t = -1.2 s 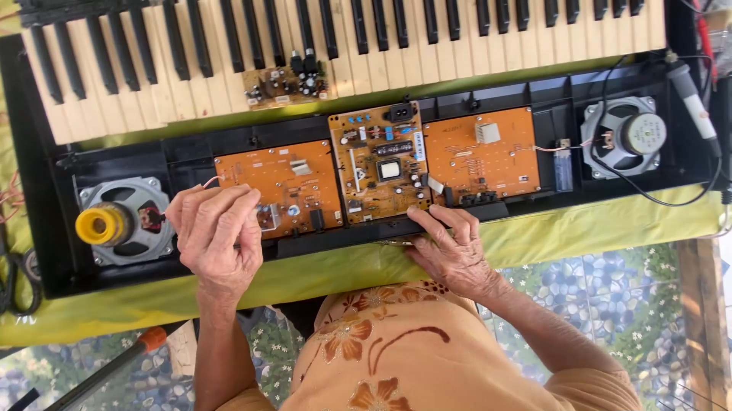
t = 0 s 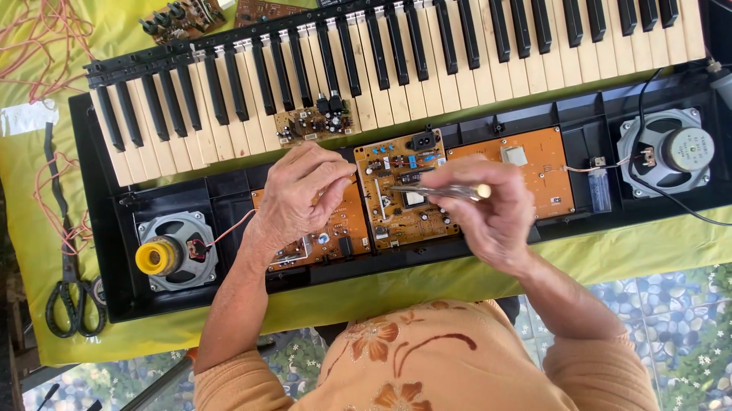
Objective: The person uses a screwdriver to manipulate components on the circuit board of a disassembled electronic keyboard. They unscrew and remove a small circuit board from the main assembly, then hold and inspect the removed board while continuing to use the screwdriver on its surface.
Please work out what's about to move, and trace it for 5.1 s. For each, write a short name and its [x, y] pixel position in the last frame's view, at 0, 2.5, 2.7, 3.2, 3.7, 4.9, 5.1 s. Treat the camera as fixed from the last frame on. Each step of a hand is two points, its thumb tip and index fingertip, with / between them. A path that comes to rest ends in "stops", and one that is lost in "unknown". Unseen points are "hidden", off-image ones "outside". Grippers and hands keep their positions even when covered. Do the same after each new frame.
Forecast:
clear-handled screwdriver with brass cap: [448, 192] [648, 181] [627, 157] [665, 176] [634, 106] [482, 201] [467, 176]
left hand: [347, 175]/[353, 173] [505, 7]/outside [448, 51]/[446, 45] [409, 139]/[409, 134] [379, 272]/[378, 257] [339, 382]/[338, 360] [277, 383]/[305, 354]
right hand: [444, 198]/[459, 178] [620, 200]/[682, 169] [588, 165]/[655, 139] [622, 179]/[677, 150] [661, 109]/[658, 69] [454, 219]/[481, 182] [442, 189]/[454, 158]

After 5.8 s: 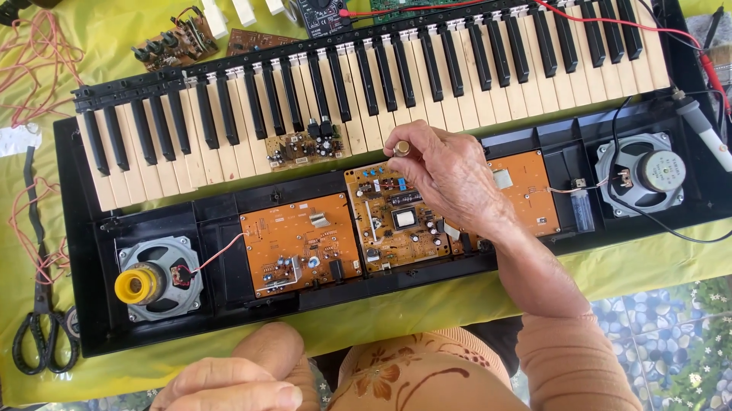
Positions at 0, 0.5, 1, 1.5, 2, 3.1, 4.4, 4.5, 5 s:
clear-handled screwdriver with brass cap: [401, 151] [402, 144] [414, 138] [438, 149] [434, 157] [484, 178] [486, 183] [486, 181] [471, 171]
left hand: [249, 377]/[301, 356] [238, 391]/[285, 373] [316, 392]/[321, 379] [355, 406]/[343, 361] [379, 312]/[380, 297] [393, 185]/[392, 187] [400, 178]/[399, 186] [397, 177]/[398, 185] [391, 169]/[395, 176]
right hand: [393, 163]/[392, 149] [393, 152]/[394, 142] [404, 145]/[407, 130] [420, 145]/[439, 135] [412, 164]/[427, 149] [412, 180]/[420, 185] [416, 186]/[422, 185] [417, 183]/[420, 183] [409, 166]/[413, 173]

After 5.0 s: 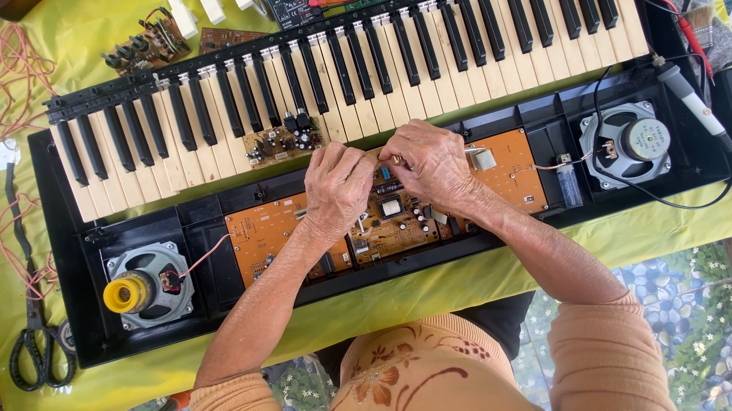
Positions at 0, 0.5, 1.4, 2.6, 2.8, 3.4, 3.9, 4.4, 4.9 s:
clear-handled screwdriver with brass cap: [448, 154] [434, 147] [412, 146] [406, 148] [403, 152] [400, 152] [399, 149] [387, 127] [391, 126]
short thin reddish wire: hidden [389, 146] [381, 150] hidden hidden hidden hidden [369, 148] [369, 145]
left hand: [367, 158]/[372, 165] [369, 157]/[369, 161] [372, 158]/[372, 160] [374, 157]/[373, 158] [373, 156]/[373, 158] [374, 156]/[369, 165] [372, 155]/[369, 160] [358, 152]/[355, 155] [362, 157]/[360, 160]
right hand: [386, 154]/[390, 161] [412, 141]/[412, 138] [390, 150]/[395, 149] [382, 150]/[389, 152] [380, 152]/[387, 153] [371, 151]/[373, 158] [375, 154]/[380, 156] [373, 140]/[378, 139] [368, 134]/[380, 134]

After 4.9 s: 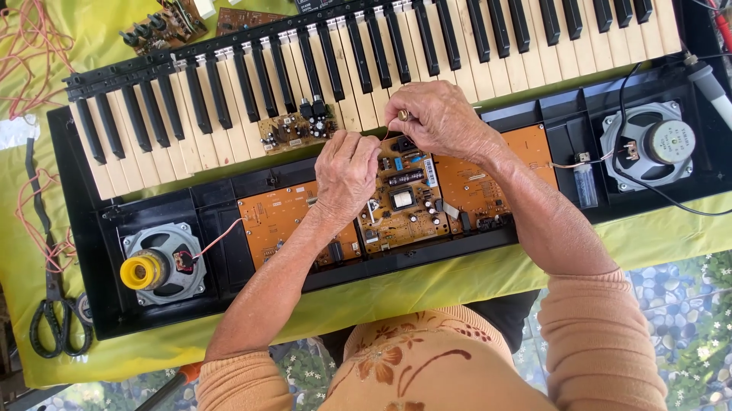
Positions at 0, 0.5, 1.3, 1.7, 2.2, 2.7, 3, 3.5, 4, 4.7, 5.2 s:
clear-handled screwdriver with brass cap: [408, 115] [405, 124] [421, 105] [415, 118] [409, 122] [422, 109] [421, 117] [413, 119] [410, 119] [411, 117] [433, 91]
left hand: [377, 146]/[375, 149] [375, 143]/[373, 145] [374, 143]/[374, 145] [378, 145]/[378, 142] [379, 146]/[377, 148] [360, 151]/[375, 139] [343, 160]/[364, 137] [378, 144]/[377, 145] [382, 145]/[377, 147] [377, 144]/[373, 152] [357, 151]/[372, 136]
right hand: [385, 122]/[397, 123] [383, 126]/[390, 129] [393, 116]/[394, 115] [400, 131]/[401, 130] [395, 132]/[400, 131] [396, 120]/[397, 116] [390, 150]/[399, 132] [385, 128]/[398, 131] [382, 127]/[398, 130] [380, 123]/[394, 128] [401, 79]/[405, 81]

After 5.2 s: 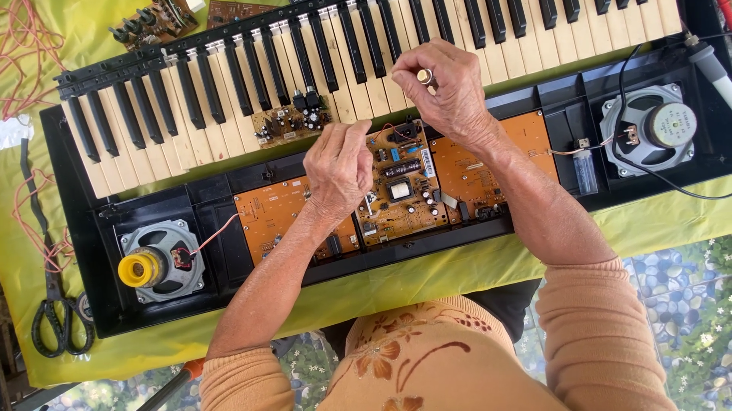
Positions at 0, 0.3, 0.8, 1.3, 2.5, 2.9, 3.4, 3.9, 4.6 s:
clear-handled screwdriver with brass cap: [427, 80] [432, 76] [442, 77] [423, 93] [373, 123] [374, 127] [361, 142] [381, 124] [391, 127]
left hand: [351, 143]/[366, 128] [360, 140]/[369, 128] [494, 287]/[490, 292] [496, 309]/[523, 289] [500, 316]/[523, 275] [495, 302]/[524, 275] [514, 292]/[527, 279] [300, 160]/[279, 122] [306, 140]/[281, 109]
right hand: [394, 68]/[399, 71] [396, 64]/[400, 67] [411, 60]/[405, 59] [437, 62]/[416, 67] [354, 136]/[357, 119] [356, 138]/[361, 127] [346, 147]/[349, 138] [365, 127]/[374, 126] [379, 120]/[382, 129]

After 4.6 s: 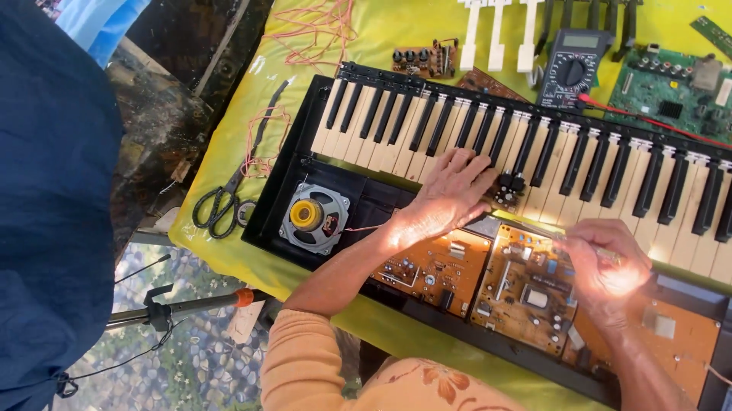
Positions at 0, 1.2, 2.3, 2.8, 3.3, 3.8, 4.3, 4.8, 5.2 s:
clear-handled screwdriver with brass cap: [578, 243] [601, 249] [564, 243] [562, 242] [583, 233] [563, 241] [561, 233] stops
left hand: [492, 205]/[492, 174] [488, 208]/[490, 179] [477, 194]/[484, 178] [480, 180]/[504, 169] [474, 179]/[507, 167] [483, 177]/[502, 166] [483, 178]/[499, 169] [480, 183]/[502, 169] [481, 182]/[493, 172]
right hand: [570, 231]/[567, 239] [633, 256]/[583, 240] [576, 244]/[569, 234] [570, 241]/[566, 234] [586, 247]/[584, 221] [564, 243]/[566, 234] [562, 235]/[563, 235] stops

